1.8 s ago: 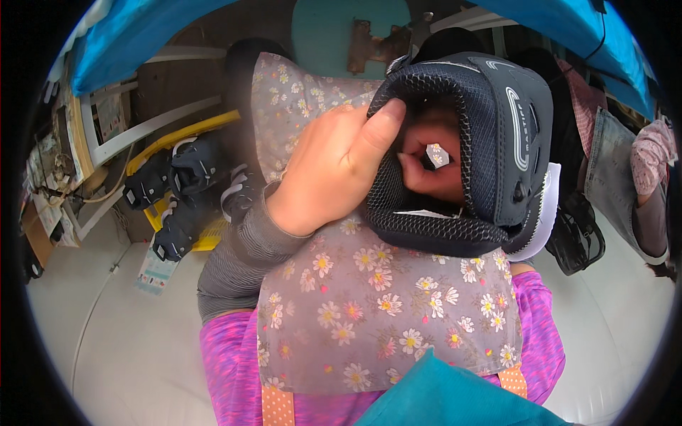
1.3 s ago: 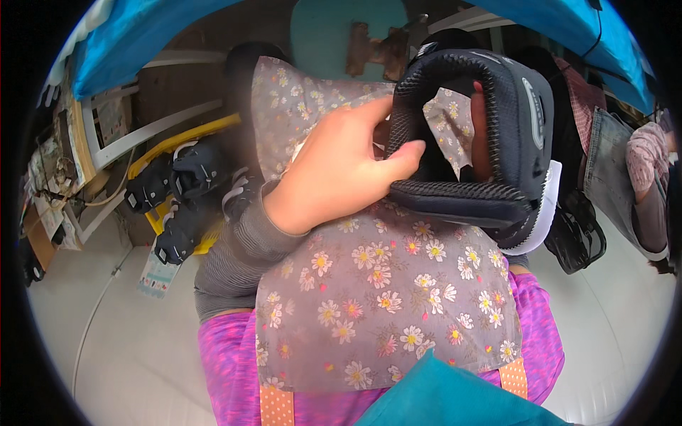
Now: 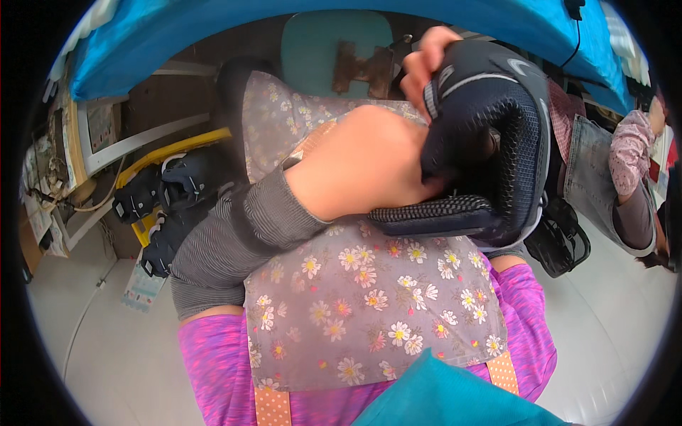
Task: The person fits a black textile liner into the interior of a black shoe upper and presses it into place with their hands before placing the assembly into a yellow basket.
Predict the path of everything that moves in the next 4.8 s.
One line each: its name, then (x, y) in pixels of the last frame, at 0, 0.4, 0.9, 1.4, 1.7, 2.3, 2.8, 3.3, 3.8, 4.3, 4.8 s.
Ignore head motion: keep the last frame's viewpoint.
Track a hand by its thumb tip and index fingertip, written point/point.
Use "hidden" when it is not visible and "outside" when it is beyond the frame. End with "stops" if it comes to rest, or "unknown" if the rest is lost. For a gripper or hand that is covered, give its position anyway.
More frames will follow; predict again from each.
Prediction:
black shoe upper with padded liner: (485, 144) (488, 156) (486, 153) (489, 142) (479, 135) (470, 140) (491, 141) (513, 136) (491, 145) (486, 191) (509, 193)
left hand: (440, 183)/(427, 157) (407, 158)/(402, 138) (445, 170)/(411, 150) (418, 172)/(414, 151) (441, 183)/(429, 164) (425, 169)/(411, 152) (443, 149)/(408, 143) (446, 154)/(423, 143) (421, 145)/(403, 134) (409, 153)/(388, 144) (424, 159)/(402, 143)
right hand: (489, 80)/(447, 49) (408, 113)/(428, 42) (447, 84)/(448, 86) (440, 94)/(435, 86) (446, 101)/(408, 83) (421, 94)/(418, 91) (467, 59)/(436, 40) (462, 75)/(420, 40) (452, 75)/(415, 29) (486, 110)/(479, 50) (502, 111)/(480, 82)

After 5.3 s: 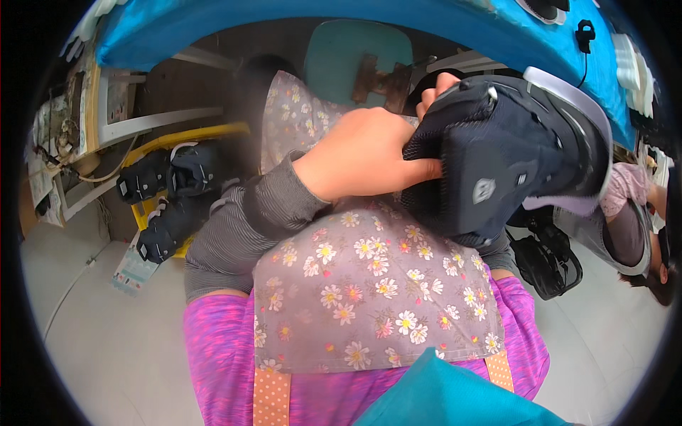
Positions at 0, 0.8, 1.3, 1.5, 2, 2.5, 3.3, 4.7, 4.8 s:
black shoe upper with padded liner: (503, 154) (518, 145) (488, 139) (510, 156) (504, 156) (489, 128) (404, 48) (329, 28) (337, 29)
left hand: (438, 164)/(404, 154) (427, 158)/(416, 147) (440, 178)/(421, 160) (435, 155)/(419, 139) (430, 169)/(428, 152) (412, 138)/(418, 112) (397, 75)/(410, 47) (379, 6)/(377, 23) (379, 7)/(378, 22)
right hand: (483, 105)/(446, 90) (526, 101)/(506, 85) (496, 103)/(454, 89) (521, 105)/(486, 79) (508, 119)/(475, 93) (475, 95)/(453, 64) (456, 32)/(441, 29) (423, 76)/(451, 61) (426, 75)/(452, 60)

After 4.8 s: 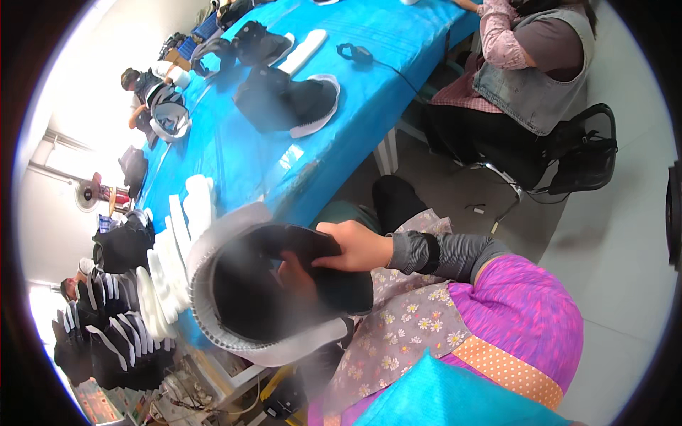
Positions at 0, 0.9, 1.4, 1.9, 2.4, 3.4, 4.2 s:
black shoe upper with padded liner: (279, 282) (292, 229) (246, 274) (273, 252) (312, 233) (324, 210) (318, 212)
left hand: (283, 247)/(298, 242) (269, 270)/(278, 246) (247, 312)/(249, 294) (262, 301)/(266, 282) (300, 297)/(288, 269) (339, 276)/(277, 243) (327, 269)/(280, 248)
right hand: (315, 266)/(318, 242) (322, 229)/(314, 217) (611, 205)/(591, 294) (503, 255)/(454, 289) (329, 287)/(308, 266) (362, 201)/(332, 207) (362, 197)/(332, 203)

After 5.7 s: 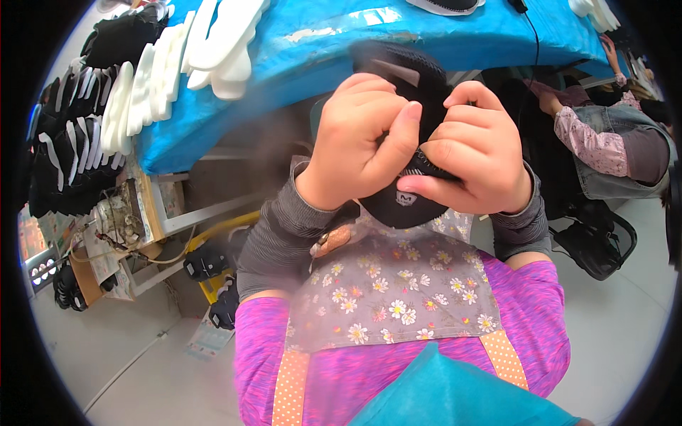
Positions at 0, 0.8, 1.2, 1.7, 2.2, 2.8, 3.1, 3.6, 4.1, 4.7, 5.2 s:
black shoe upper with padded liner: (410, 144) (414, 151) (409, 155) (393, 171) (416, 76) (312, 112) (265, 221) (226, 321) (207, 326) (225, 285) (244, 326)
left hand: (415, 114)/(404, 131) (426, 148)/(402, 143) (455, 178)/(423, 166) (369, 136)/(392, 133) (375, 205)/(274, 127) (276, 231)/(219, 212) (263, 268)/(242, 267) (313, 300)/(307, 306) (287, 290)/(287, 298) (291, 273)/(289, 280) (304, 271)/(310, 276)
right hand: (401, 188)/(439, 163) (431, 201)/(456, 158) (439, 100)/(441, 124) (448, 150)/(415, 161) (355, 166)/(361, 153) (259, 234)/(258, 211) (268, 252)/(249, 252) (298, 193)/(290, 192) (327, 181)/(320, 179) (349, 173)/(346, 171) (343, 186)/(345, 182)

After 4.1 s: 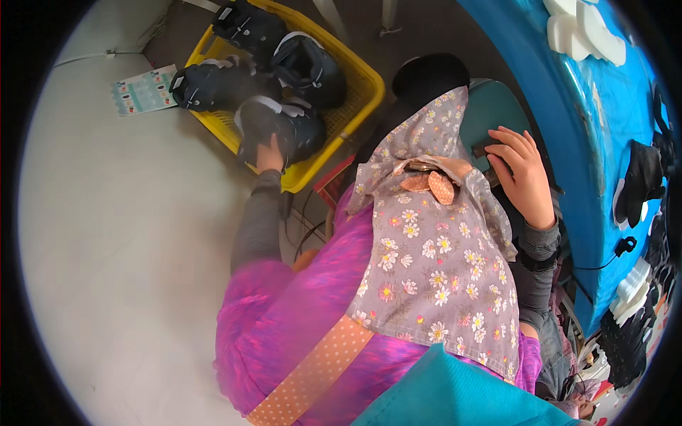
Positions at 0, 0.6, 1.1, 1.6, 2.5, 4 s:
black shoe upper with padded liner: (282, 130) (384, 113) (344, 199) (344, 199) (344, 199) hidden
left hand: (275, 131)/(261, 136) (293, 121)/(279, 123) (301, 133)/(297, 141) (315, 119)/(310, 128) (466, 52)/(458, 49) (582, 203)/(606, 214)
right hand: (495, 159)/(494, 151) (502, 175)/(503, 171) (483, 168)/(483, 166) (486, 163)/(486, 161) (469, 158)/(473, 149) (630, 139)/(630, 140)

